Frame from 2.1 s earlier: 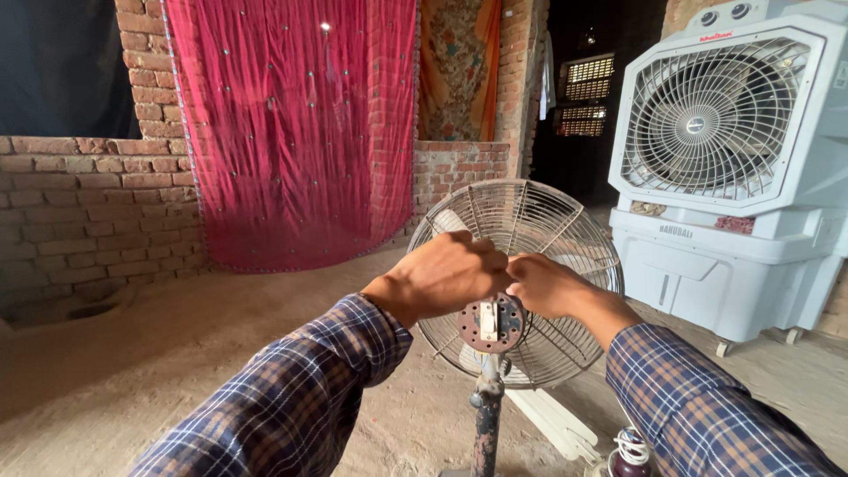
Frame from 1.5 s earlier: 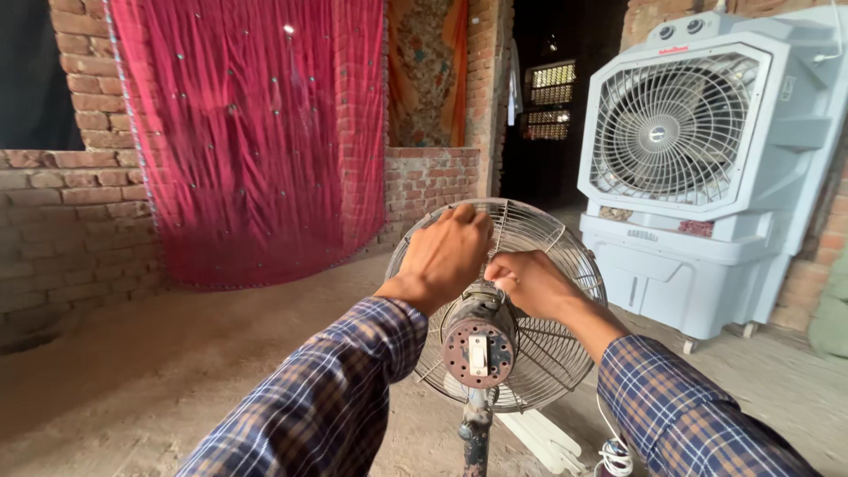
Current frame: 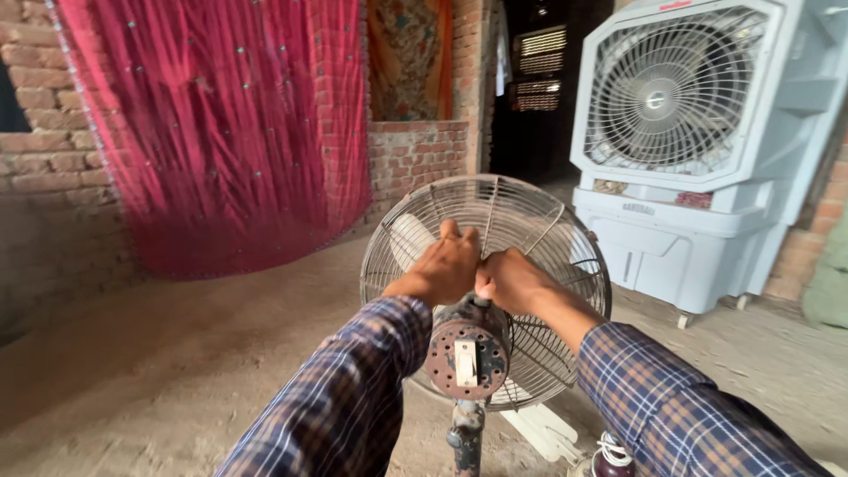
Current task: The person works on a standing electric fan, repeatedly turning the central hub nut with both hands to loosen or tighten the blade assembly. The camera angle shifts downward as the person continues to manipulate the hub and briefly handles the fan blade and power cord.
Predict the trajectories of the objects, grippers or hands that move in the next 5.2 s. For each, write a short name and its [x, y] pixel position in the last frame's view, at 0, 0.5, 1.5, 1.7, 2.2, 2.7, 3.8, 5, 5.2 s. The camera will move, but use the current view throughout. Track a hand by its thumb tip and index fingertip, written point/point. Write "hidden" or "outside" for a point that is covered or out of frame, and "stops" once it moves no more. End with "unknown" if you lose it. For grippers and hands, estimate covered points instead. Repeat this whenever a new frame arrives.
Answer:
screwdriver with metal shaft: [480, 262] [469, 272] [475, 279] [474, 285] [474, 283] hidden [440, 280] [460, 297] [462, 300]
left hand: [480, 271]/[469, 241] [458, 291]/[457, 261] [466, 301]/[459, 270] [461, 299]/[454, 279] [455, 296]/[459, 282] [453, 295]/[454, 275] [458, 222]/[458, 240] [487, 253]/[466, 270] [484, 253]/[458, 273]
right hand: [494, 287]/[486, 294] [477, 288]/[474, 288] [493, 269]/[483, 267] [492, 273]/[476, 268] [498, 276]/[482, 270] [477, 283]/[479, 284] [460, 272]/[458, 276] [479, 320]/[467, 318] [477, 323]/[469, 318]

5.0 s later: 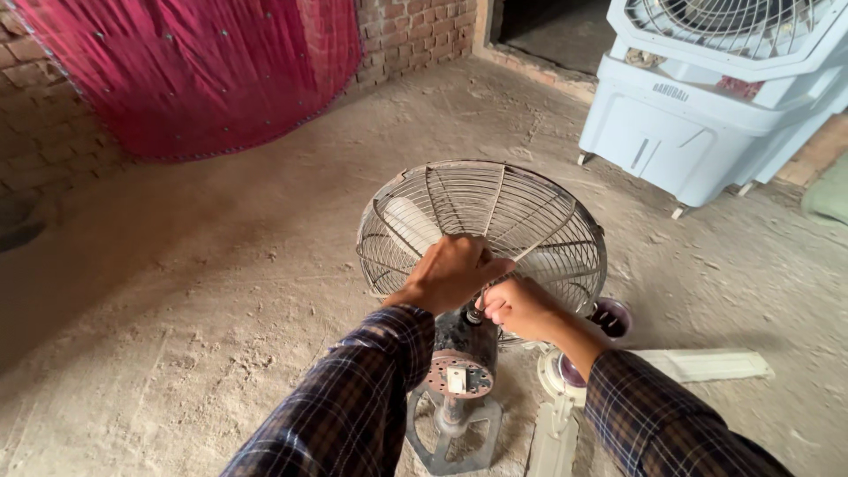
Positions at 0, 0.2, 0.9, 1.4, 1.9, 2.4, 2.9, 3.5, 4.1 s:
screwdriver with metal shaft: [477, 295] [479, 297] [478, 307] [482, 317] hidden hidden hidden hidden hidden
left hand: [513, 264]/[485, 276] [510, 259]/[476, 276] [507, 258]/[469, 285] [507, 265]/[468, 291] [510, 292]/[479, 299] [505, 299]/[488, 290] [514, 305]/[483, 281] [503, 310]/[492, 292] [501, 282]/[492, 278]
right hand: [497, 312]/[484, 307] [494, 313]/[485, 305] [488, 332]/[482, 324] [488, 344]/[484, 335] [484, 357]/[490, 351] [488, 342]/[488, 332] [488, 334]/[492, 323] [479, 337]/[501, 332] [487, 319]/[508, 331]

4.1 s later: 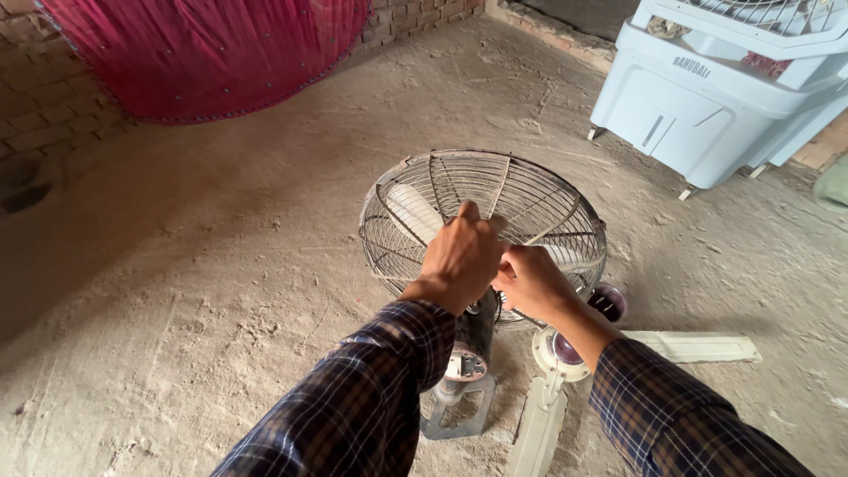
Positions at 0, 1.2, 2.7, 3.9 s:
left hand: [504, 245]/[494, 239] [502, 266]/[488, 251] [494, 259]/[484, 251] [515, 265]/[487, 253]
right hand: [485, 273]/[505, 284] [480, 279]/[491, 271] stops

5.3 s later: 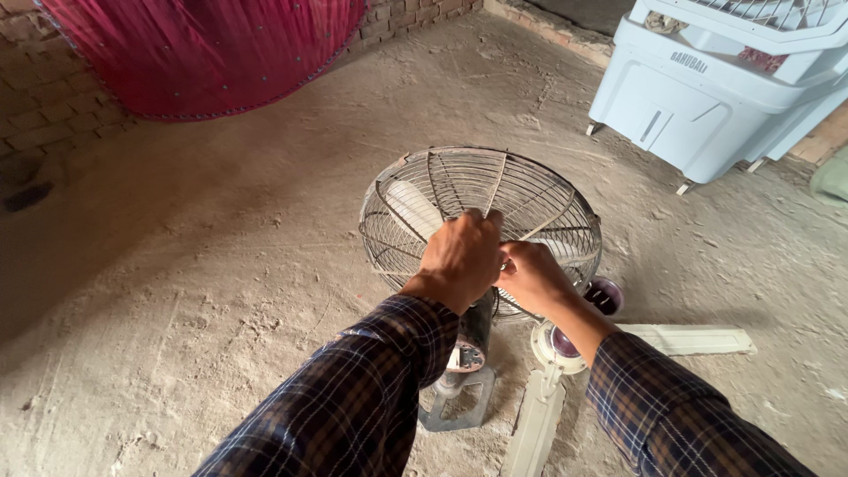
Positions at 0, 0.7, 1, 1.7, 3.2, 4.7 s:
left hand: [504, 257]/[487, 239] [483, 255]/[485, 243] [484, 251]/[487, 245] [486, 252]/[489, 246] [493, 253]/[483, 240] [493, 270]/[505, 259]

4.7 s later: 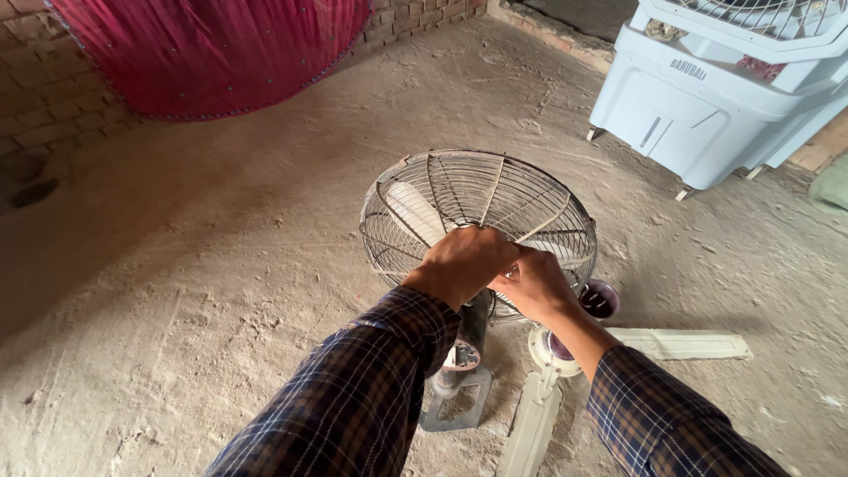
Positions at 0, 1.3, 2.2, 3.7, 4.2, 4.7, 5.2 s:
left hand: [497, 272]/[509, 261] [504, 259]/[487, 254] [480, 259]/[477, 246] [489, 252]/[492, 237] [493, 251]/[493, 239] [491, 254]/[493, 241] [486, 255]/[493, 240]
right hand: [485, 282]/[497, 266] [479, 271]/[486, 246] [479, 278]/[478, 261] [475, 266]/[489, 258] stops

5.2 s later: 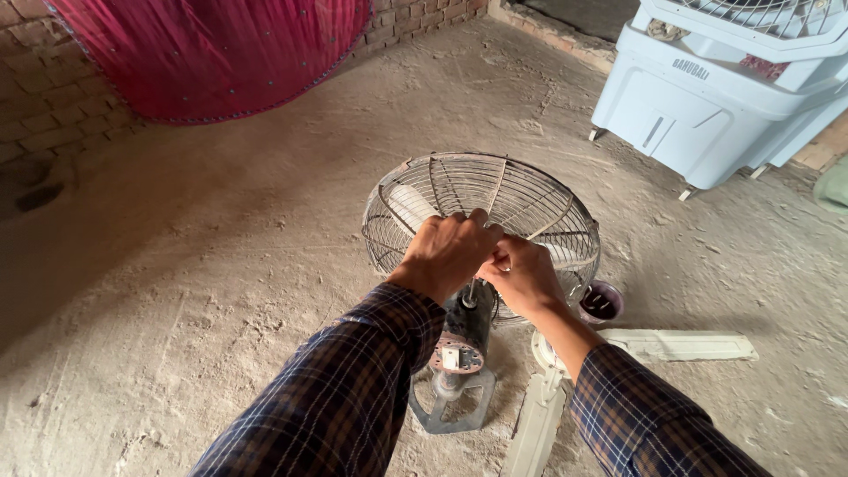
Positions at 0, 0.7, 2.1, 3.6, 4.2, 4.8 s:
left hand: [484, 255]/[490, 239] [488, 257]/[470, 259] [475, 265]/[478, 253] [485, 259]/[490, 254] [487, 257]/[486, 259] [487, 266]/[486, 259]
right hand: [478, 264]/[487, 261] [473, 272]/[478, 256] [497, 285]/[482, 281] [480, 307]/[478, 295] [480, 306]/[479, 298] [481, 309]/[486, 301]

